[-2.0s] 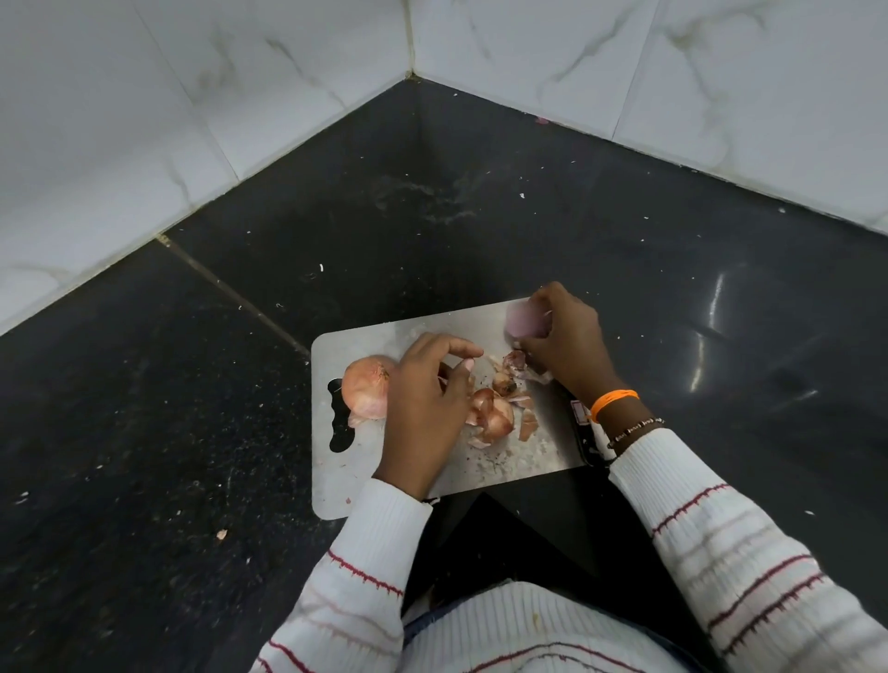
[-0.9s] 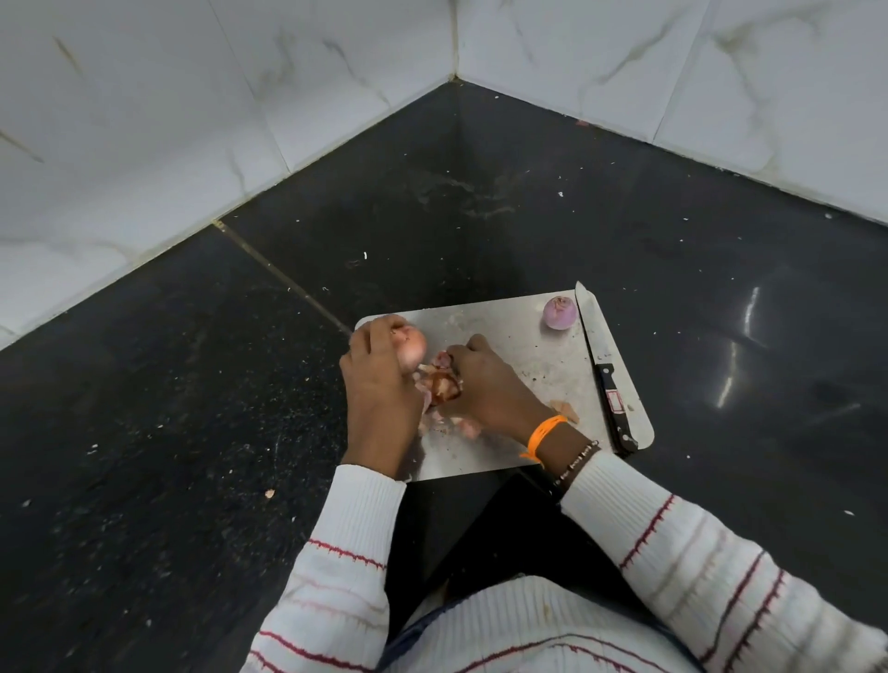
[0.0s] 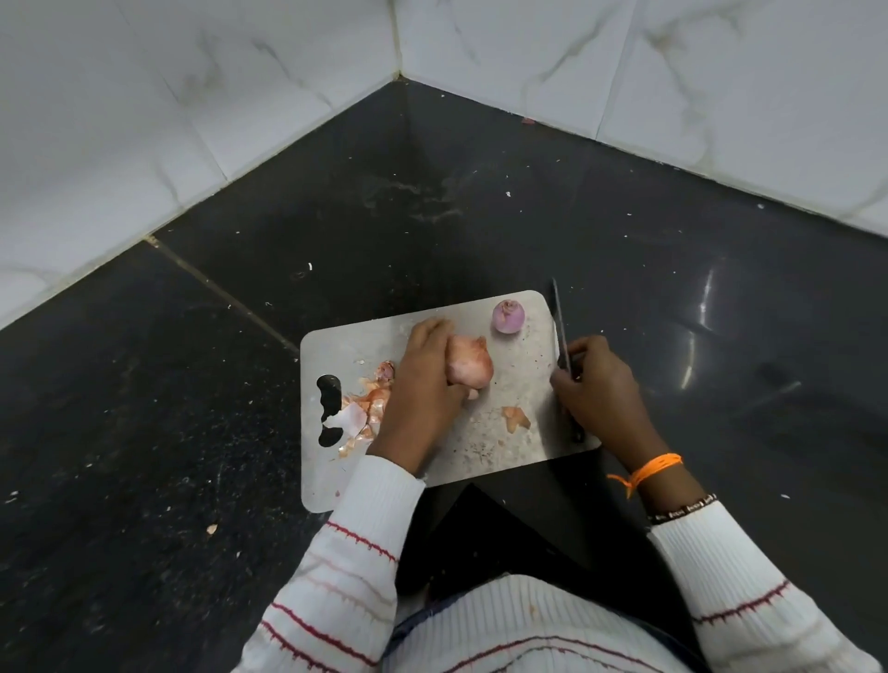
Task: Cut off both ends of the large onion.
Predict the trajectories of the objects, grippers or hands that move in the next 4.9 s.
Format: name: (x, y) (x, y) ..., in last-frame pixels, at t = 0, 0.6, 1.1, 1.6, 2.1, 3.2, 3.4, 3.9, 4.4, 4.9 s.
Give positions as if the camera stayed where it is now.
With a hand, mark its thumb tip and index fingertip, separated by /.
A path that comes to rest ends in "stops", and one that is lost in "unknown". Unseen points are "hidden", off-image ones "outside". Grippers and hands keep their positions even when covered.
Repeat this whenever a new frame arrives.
large onion: (466, 362) (453, 357) (447, 355) (448, 349) (452, 341) (447, 365) (447, 364) (438, 356) stops
black-handled knife: (565, 361) (501, 372) (491, 378) (477, 352) (461, 315) (471, 317) (468, 314) (449, 292) (470, 296) (472, 301)
left hand: (468, 381)/(452, 314) (464, 370)/(440, 318) (452, 356)/(429, 316) (455, 352)/(432, 312) (464, 351)/(448, 322) (471, 399)/(453, 333) (475, 391)/(449, 333) (430, 330)/(448, 343) (436, 321)/(424, 329) (441, 332)/(427, 318)
right hand: (556, 368)/(568, 351) (510, 370)/(487, 382) (494, 392)/(483, 389) (488, 410)/(487, 401) (475, 381)/(475, 378) (472, 358)/(475, 373) (467, 349)/(470, 367) (455, 332)/(457, 338) (465, 326)/(459, 339) (463, 332)/(460, 346)

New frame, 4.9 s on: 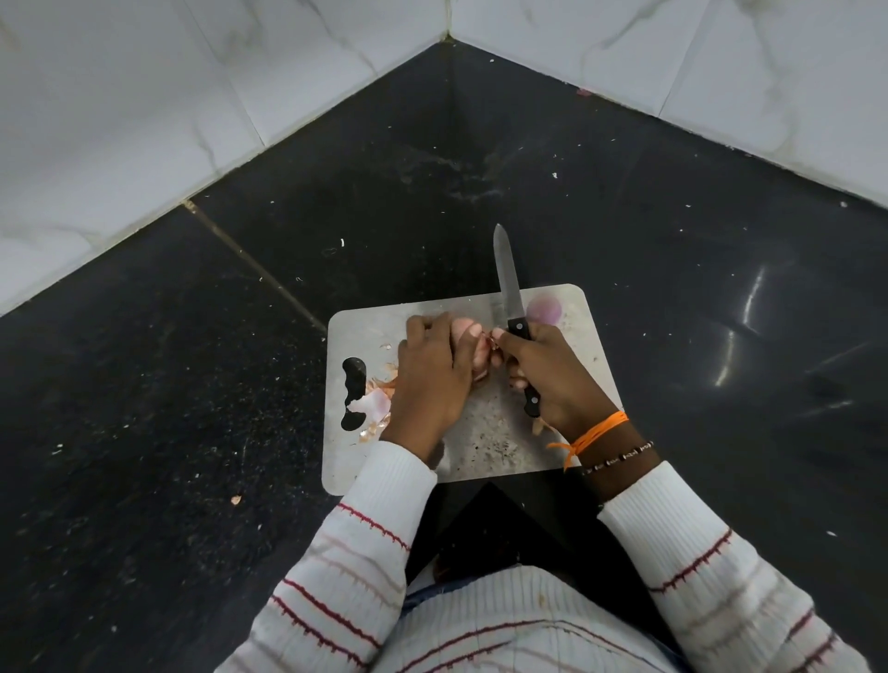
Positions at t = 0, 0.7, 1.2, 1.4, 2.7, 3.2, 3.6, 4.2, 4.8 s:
large onion: (469, 348) (469, 340) (471, 343) (467, 343) (453, 338) (450, 338) (460, 335) stops
black-handled knife: (516, 319) (508, 372) (504, 377) (523, 366) (508, 314) (504, 322) (504, 362) (508, 360) (495, 354)
left hand: (473, 325)/(458, 308) (475, 334)/(453, 297) (469, 342)/(457, 303) (467, 340)/(452, 302) (457, 327)/(437, 297) (463, 332)/(451, 301) (475, 337)/(445, 291) (479, 330)/(455, 287) (466, 335)/(452, 294)
right hand: (495, 327)/(492, 341) (508, 395)/(503, 385) (516, 410)/(508, 401) (525, 384)/(519, 380) (496, 329)/(492, 324) (496, 329)/(488, 333) (503, 358)/(490, 359) (503, 368)/(503, 358) (495, 361)/(488, 346)

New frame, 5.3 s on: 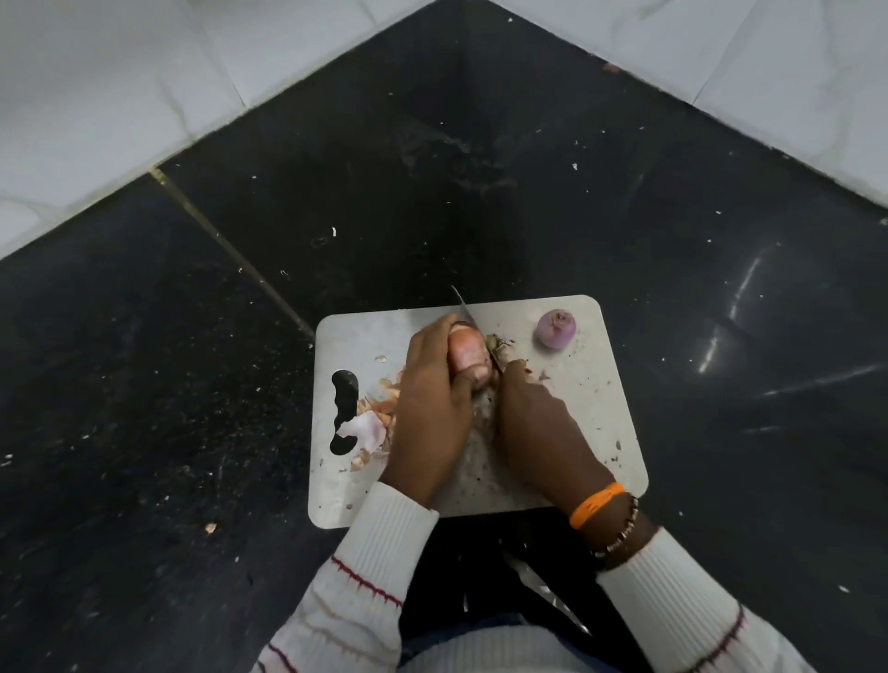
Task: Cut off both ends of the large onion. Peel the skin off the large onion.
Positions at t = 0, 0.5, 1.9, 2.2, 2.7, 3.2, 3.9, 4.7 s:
large onion: (468, 355) (469, 356) (473, 366) (475, 365) (475, 366) (517, 386) (498, 413) (510, 392)
black-handled knife: (493, 364) (534, 370) (537, 427) (529, 433) (514, 407) (548, 496) stops
left hand: (467, 365)/(455, 313) (474, 358)/(445, 307) (476, 344)/(487, 343) (473, 327)/(493, 342) (453, 330)/(472, 349) (509, 369)/(509, 335) (473, 350)/(495, 357) (522, 420)/(510, 353)
right hand: (500, 393)/(501, 363) (509, 394)/(513, 386) (530, 407)/(521, 422) (512, 415)/(506, 422) (526, 412)/(536, 366) (503, 403)/(506, 361) (483, 436)/(487, 378) (538, 388)/(542, 364)

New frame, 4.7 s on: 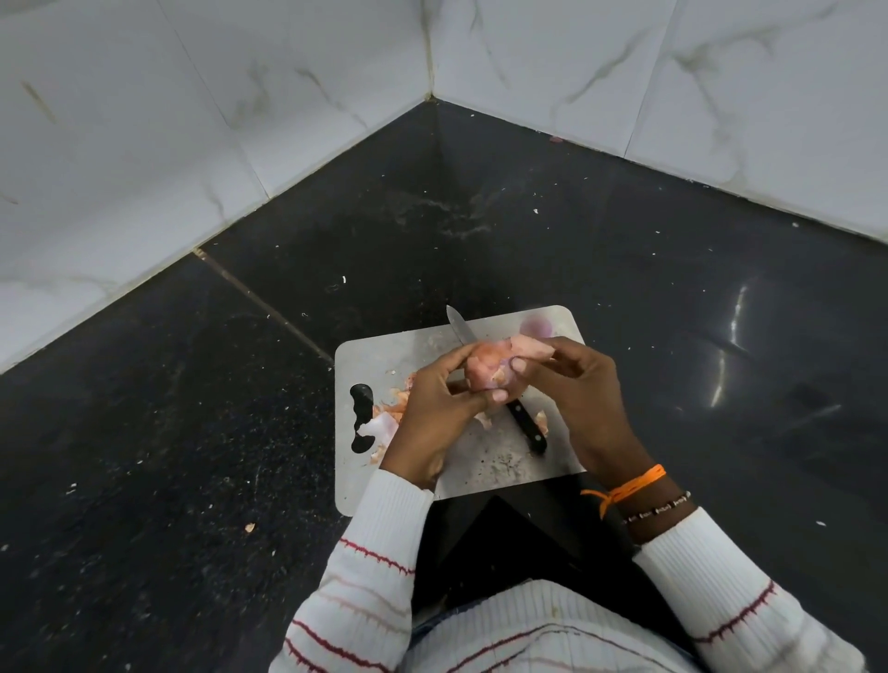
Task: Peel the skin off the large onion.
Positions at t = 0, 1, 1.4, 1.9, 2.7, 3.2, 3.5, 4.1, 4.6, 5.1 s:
large onion: (495, 370) (499, 380) (496, 381) (503, 381) (509, 379) (483, 357) (492, 365) (509, 372) (495, 367) (503, 369)
large piece of onion skin: (531, 347) (513, 466) stops
left hand: (509, 395)/(493, 345) (491, 362)/(495, 359) (523, 405)/(502, 360) (519, 409)/(498, 359) (510, 405)/(500, 362) (483, 364)/(482, 339) (501, 372)/(485, 347) (527, 383)/(498, 358) (530, 380)/(479, 345) (531, 385)/(490, 355)
right hand: (516, 361)/(515, 339) (513, 359)/(510, 350) (516, 355)/(518, 361) (509, 364)/(506, 345) (544, 350)/(548, 351) (542, 384)/(528, 376) (522, 354)/(516, 326) (541, 345)/(526, 339) (530, 361)/(526, 349) (519, 356)/(518, 342)

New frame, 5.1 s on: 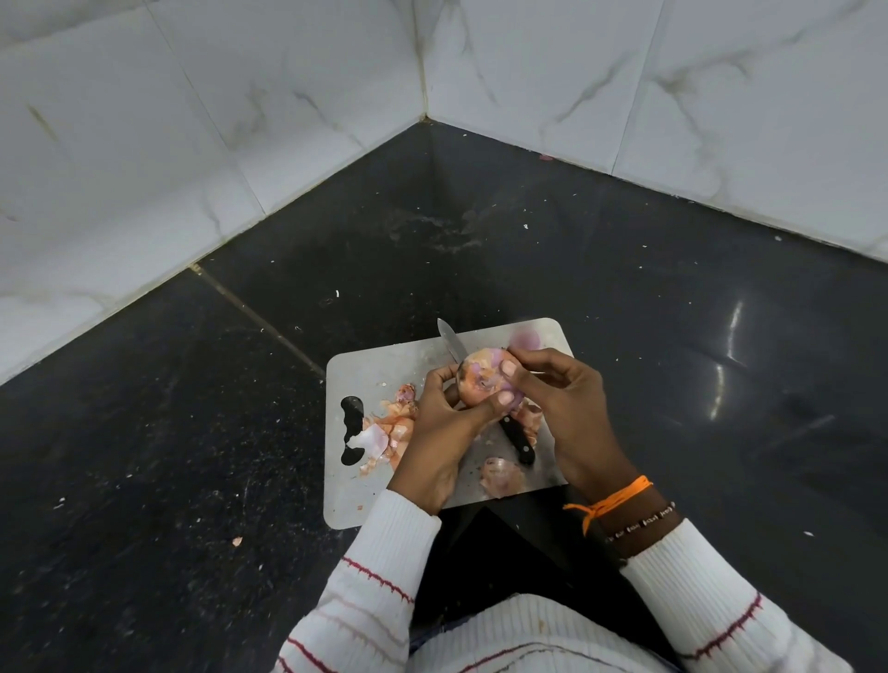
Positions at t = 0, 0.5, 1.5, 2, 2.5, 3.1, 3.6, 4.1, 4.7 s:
left hand: (518, 396)/(479, 367) (524, 391)/(481, 363) (513, 376)/(470, 360) (475, 373)/(481, 348) (492, 385)/(475, 359) (516, 392)/(481, 349) (509, 387)/(473, 351) (492, 378)/(468, 354) (484, 379)/(477, 354)
right hand: (505, 367)/(504, 353) (533, 352)/(518, 353) (521, 368)/(518, 359) (538, 390)/(521, 380) (508, 375)/(501, 357) (514, 368)/(516, 358) (515, 362)/(514, 355) (518, 372)/(519, 376) (520, 362)/(516, 357)

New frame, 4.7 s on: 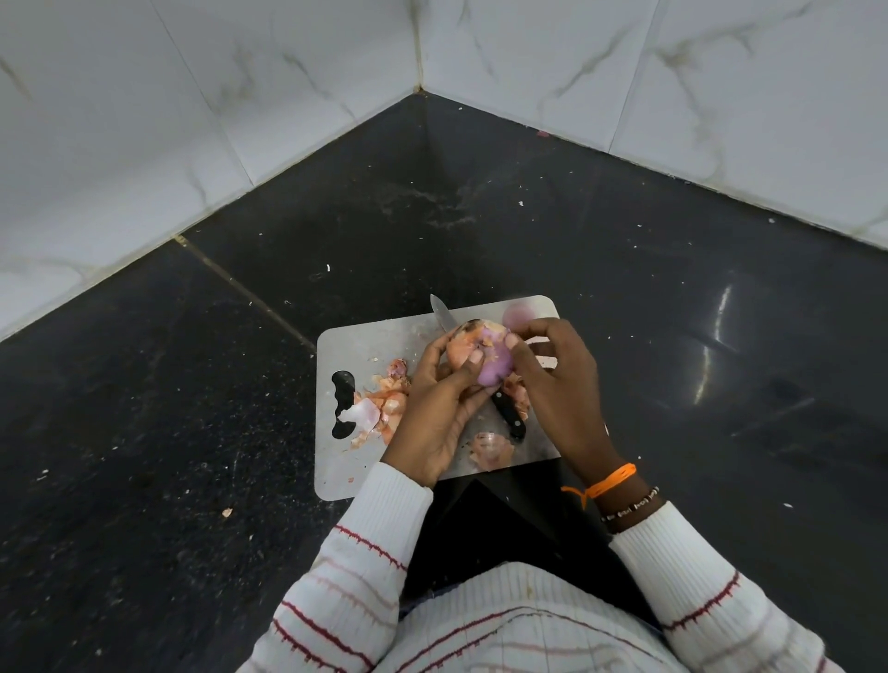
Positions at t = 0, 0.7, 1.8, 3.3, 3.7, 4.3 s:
left hand: (477, 354)/(470, 329) (482, 349)/(477, 335) (487, 358)/(491, 340) (514, 361)/(481, 343) (515, 365)/(484, 346) (516, 357)/(478, 344)
right hand: (513, 336)/(510, 332) (514, 338)/(513, 328) (563, 328)/(558, 331) (516, 346)/(514, 342) (524, 351)/(520, 345) (517, 342)/(518, 349)

